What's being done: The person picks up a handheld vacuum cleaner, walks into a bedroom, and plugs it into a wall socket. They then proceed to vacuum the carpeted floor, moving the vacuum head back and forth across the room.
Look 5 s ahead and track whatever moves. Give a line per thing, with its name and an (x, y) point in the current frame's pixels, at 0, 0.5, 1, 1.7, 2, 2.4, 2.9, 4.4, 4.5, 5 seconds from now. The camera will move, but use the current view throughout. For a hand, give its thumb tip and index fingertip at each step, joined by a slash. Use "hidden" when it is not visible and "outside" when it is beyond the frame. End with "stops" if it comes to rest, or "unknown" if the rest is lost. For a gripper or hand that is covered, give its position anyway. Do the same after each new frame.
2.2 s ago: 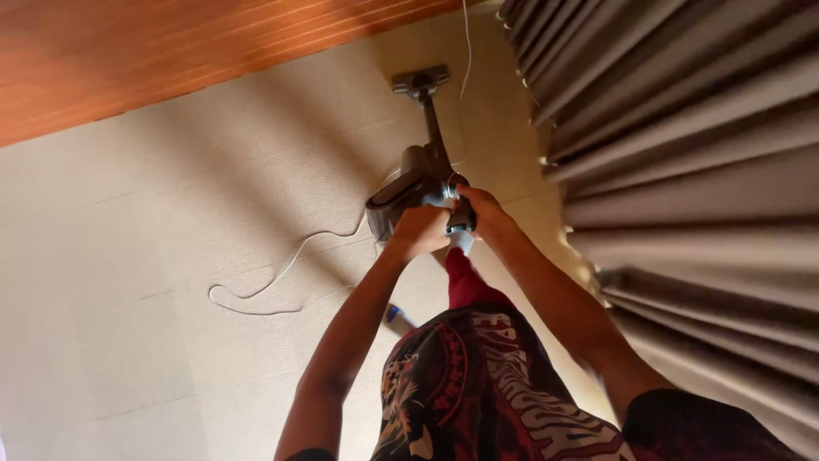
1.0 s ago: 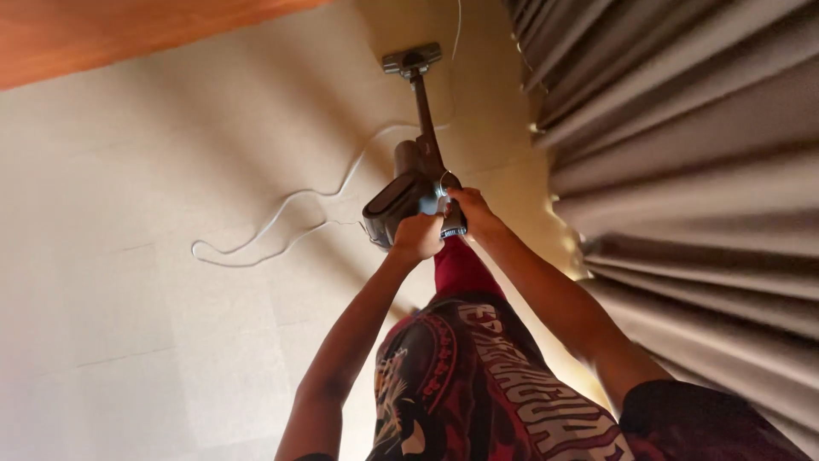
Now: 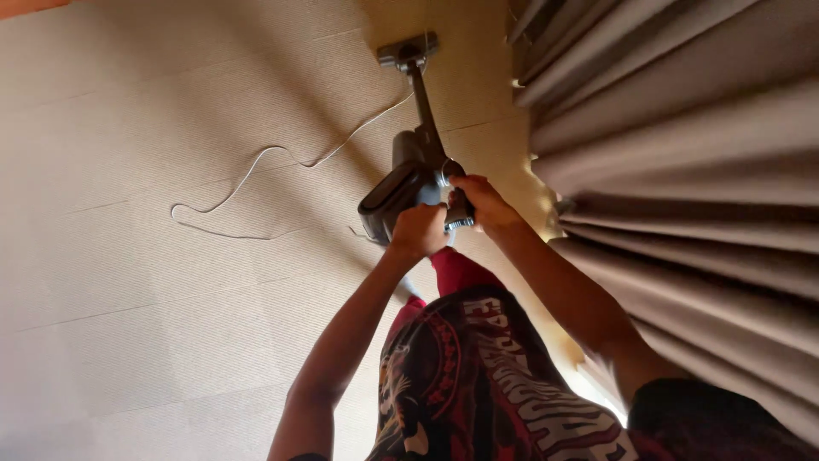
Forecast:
dark gray corded stick vacuum cleaner: (413, 179) (411, 163) (409, 273) (433, 318) (434, 254) (407, 173) (397, 235) (327, 177) (324, 182) (297, 299)
left hand: (445, 230)/(438, 222) (438, 217)/(433, 207) (434, 324)/(429, 312) (466, 373)/(460, 360) (465, 305)/(458, 295) (437, 220)/(430, 213) (425, 283)/(419, 276) (351, 222)/(350, 215) (347, 232)/(345, 224) (322, 352)/(318, 340)
right hand: (450, 177)/(455, 183) (438, 169)/(452, 165) (438, 274)/(451, 264) (471, 312)/(478, 315) (463, 249)/(472, 250) (434, 172)/(450, 165) (423, 235)/(438, 226) (354, 179)/(373, 172) (351, 186)/(368, 179) (328, 305)/(345, 296)

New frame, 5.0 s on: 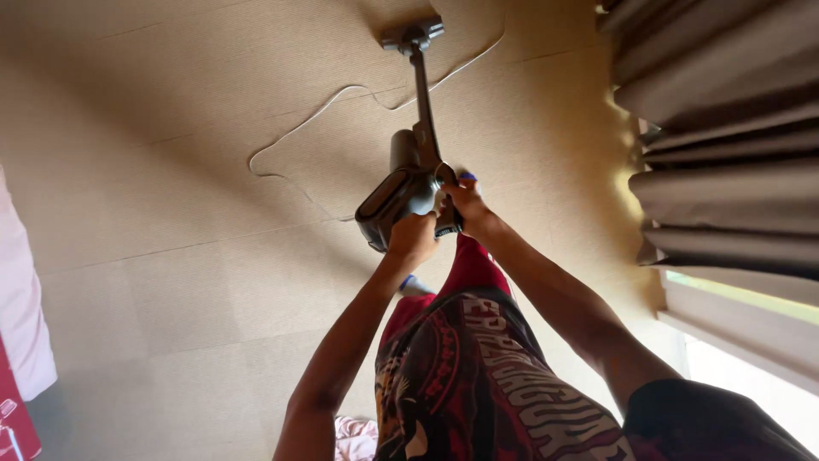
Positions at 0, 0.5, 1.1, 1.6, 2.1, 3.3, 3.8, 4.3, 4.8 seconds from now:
dark gray corded stick vacuum cleaner: (409, 182) (398, 228) (380, 92) (374, 83) (352, 193) (303, 114) (298, 116) (260, 227) (250, 199)
left hand: (435, 238)/(429, 227) (433, 279)/(419, 265) (406, 144)/(400, 142) (398, 136)/(393, 130) (376, 246)/(372, 237) (332, 163)/(327, 162) (319, 169)/(317, 161) (285, 283)/(282, 274) (281, 253)/(279, 248)
right hand: (444, 187)/(457, 183) (433, 219)/(443, 226) (414, 89)/(424, 95) (404, 89)/(419, 91) (388, 196)/(404, 192) (336, 110)/(346, 115) (326, 122)/(347, 120) (296, 229)/(309, 227) (283, 200)/(289, 210)

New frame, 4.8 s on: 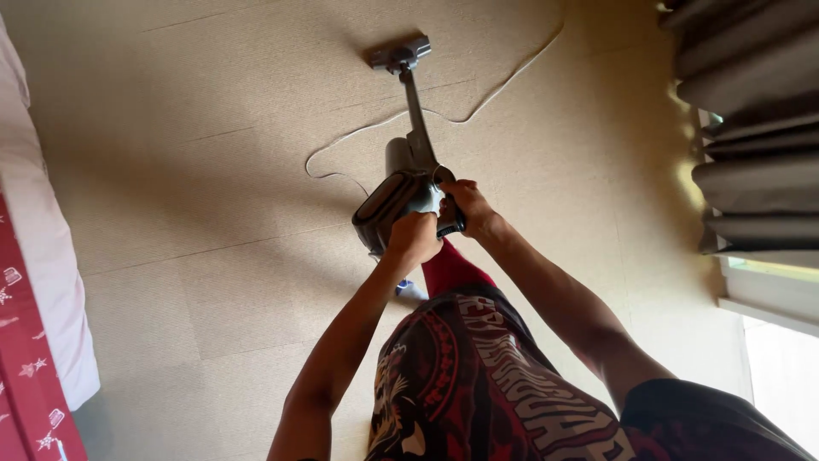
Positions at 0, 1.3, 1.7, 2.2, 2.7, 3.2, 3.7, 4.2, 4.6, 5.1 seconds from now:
dark gray corded stick vacuum cleaner: (407, 183) (358, 225) (360, 250) (323, 138) (314, 106) (299, 210) (257, 257) (246, 154) (249, 120) (226, 222)
left hand: (437, 237)/(431, 233) (379, 283)/(373, 273) (394, 305)/(384, 298) (354, 187)/(351, 183) (342, 153)/(339, 149) (322, 264)/(320, 256) (281, 313)/(277, 305) (265, 206)/(262, 201) (266, 169)/(266, 165) (243, 280)/(244, 272)
right hand: (443, 184)/(450, 193) (386, 228)/(401, 223) (397, 241)/(405, 250) (354, 132)/(366, 133) (342, 104)/(360, 103) (335, 214)/(343, 213) (297, 249)/(302, 258) (283, 152)/(297, 154) (273, 121)/(296, 117) (262, 224)/(276, 220)

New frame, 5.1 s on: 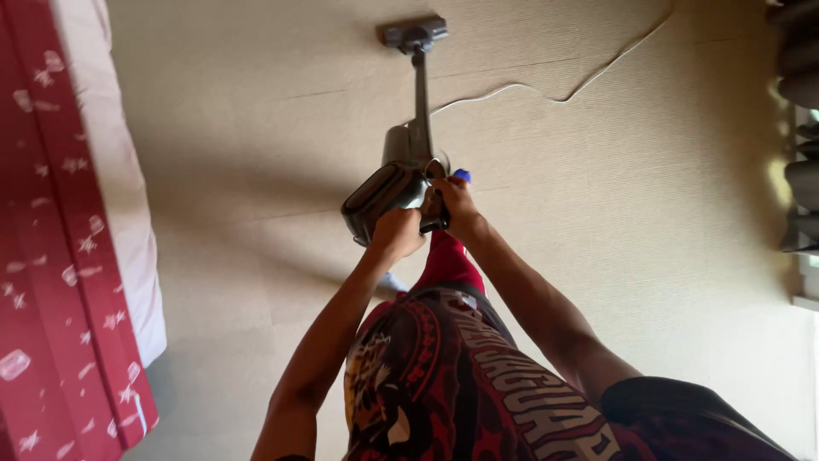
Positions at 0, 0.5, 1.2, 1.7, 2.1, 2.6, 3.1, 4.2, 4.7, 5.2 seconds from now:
dark gray corded stick vacuum cleaner: (401, 177) (382, 215) (364, 66) (354, 124) (305, 224) (281, 228) (293, 99) (278, 214) (253, 202) (229, 72)
left hand: (418, 237)/(414, 228) (409, 274)/(399, 266) (384, 117)/(377, 114) (378, 179)/(373, 172) (322, 282)/(319, 273) (303, 283)/(300, 275) (312, 154)/(310, 150) (300, 270)/(297, 261) (284, 259)/(280, 252) (258, 122)/(253, 123)
right hand: (436, 181)/(445, 178) (423, 214)/(429, 221) (395, 70)/(414, 74) (385, 124)/(404, 123) (341, 226)/(349, 229) (320, 220)/(328, 227) (327, 100)/(348, 103) (313, 214)/(321, 214) (284, 201)/(297, 207) (260, 70)/(272, 75)

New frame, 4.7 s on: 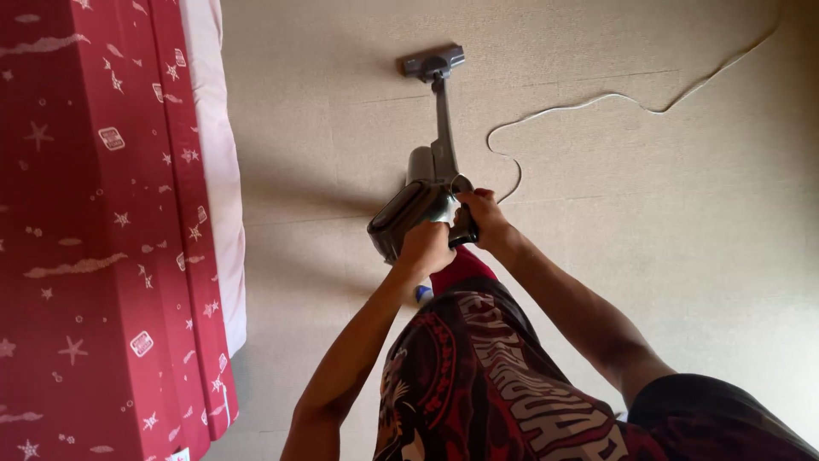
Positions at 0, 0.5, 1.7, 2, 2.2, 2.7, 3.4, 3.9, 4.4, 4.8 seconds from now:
dark gray corded stick vacuum cleaner: (425, 193) (398, 69) (326, 216) (323, 171) (318, 128) (305, 111) (233, 221) (255, 159) (264, 122) (241, 200)
left hand: (451, 251)/(443, 244) (423, 117)/(414, 118) (344, 269)/(343, 260) (336, 222)/(336, 215) (328, 174)/(330, 170) (310, 159)/(313, 155) (244, 279)/(242, 271) (268, 207)/(270, 202) (277, 173)/(278, 169) (253, 254)/(255, 246)
right hand: (460, 193)/(470, 199) (429, 68)/(438, 73) (368, 208)/(373, 217) (362, 167)/(381, 168) (349, 125)/(369, 125) (328, 113)/(352, 112) (284, 219)/(290, 226) (291, 160)/(318, 160) (288, 128)/(310, 124) (273, 201)/(296, 195)

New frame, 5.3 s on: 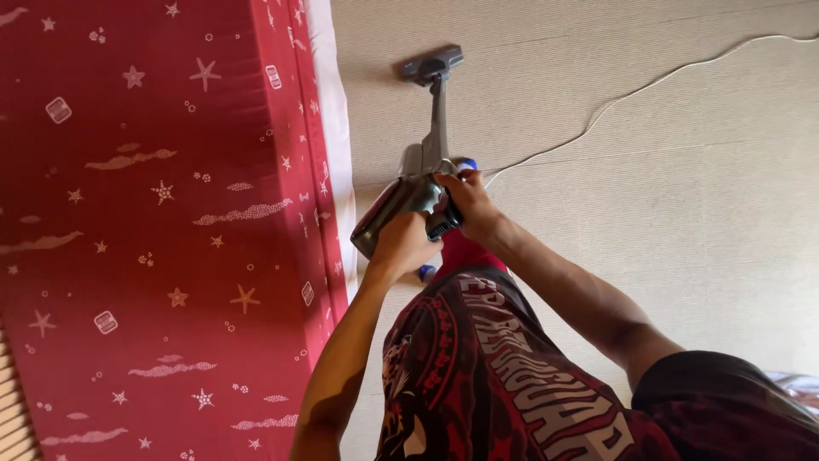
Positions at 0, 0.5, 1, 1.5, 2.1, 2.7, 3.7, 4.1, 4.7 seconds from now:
dark gray corded stick vacuum cleaner: (415, 187) (409, 100) (386, 48) (346, 151) (320, 166) (303, 57) (277, 189) (305, 126) (324, 167)
left hand: (439, 243)/(427, 238) (437, 151)/(430, 149) (406, 101)/(402, 99) (363, 206)/(357, 201) (341, 217)/(334, 212) (318, 99)/(317, 99) (276, 249)/(280, 247) (318, 181)/(315, 177) (342, 220)/(341, 213)
right hand: (442, 174)/(456, 175) (443, 101)/(460, 102) (414, 57)/(431, 55) (378, 151)/(401, 152) (363, 158)/(367, 170) (333, 58)/(357, 63) (330, 198)/(339, 198) (347, 137)/(361, 137) (355, 169)/(373, 165)

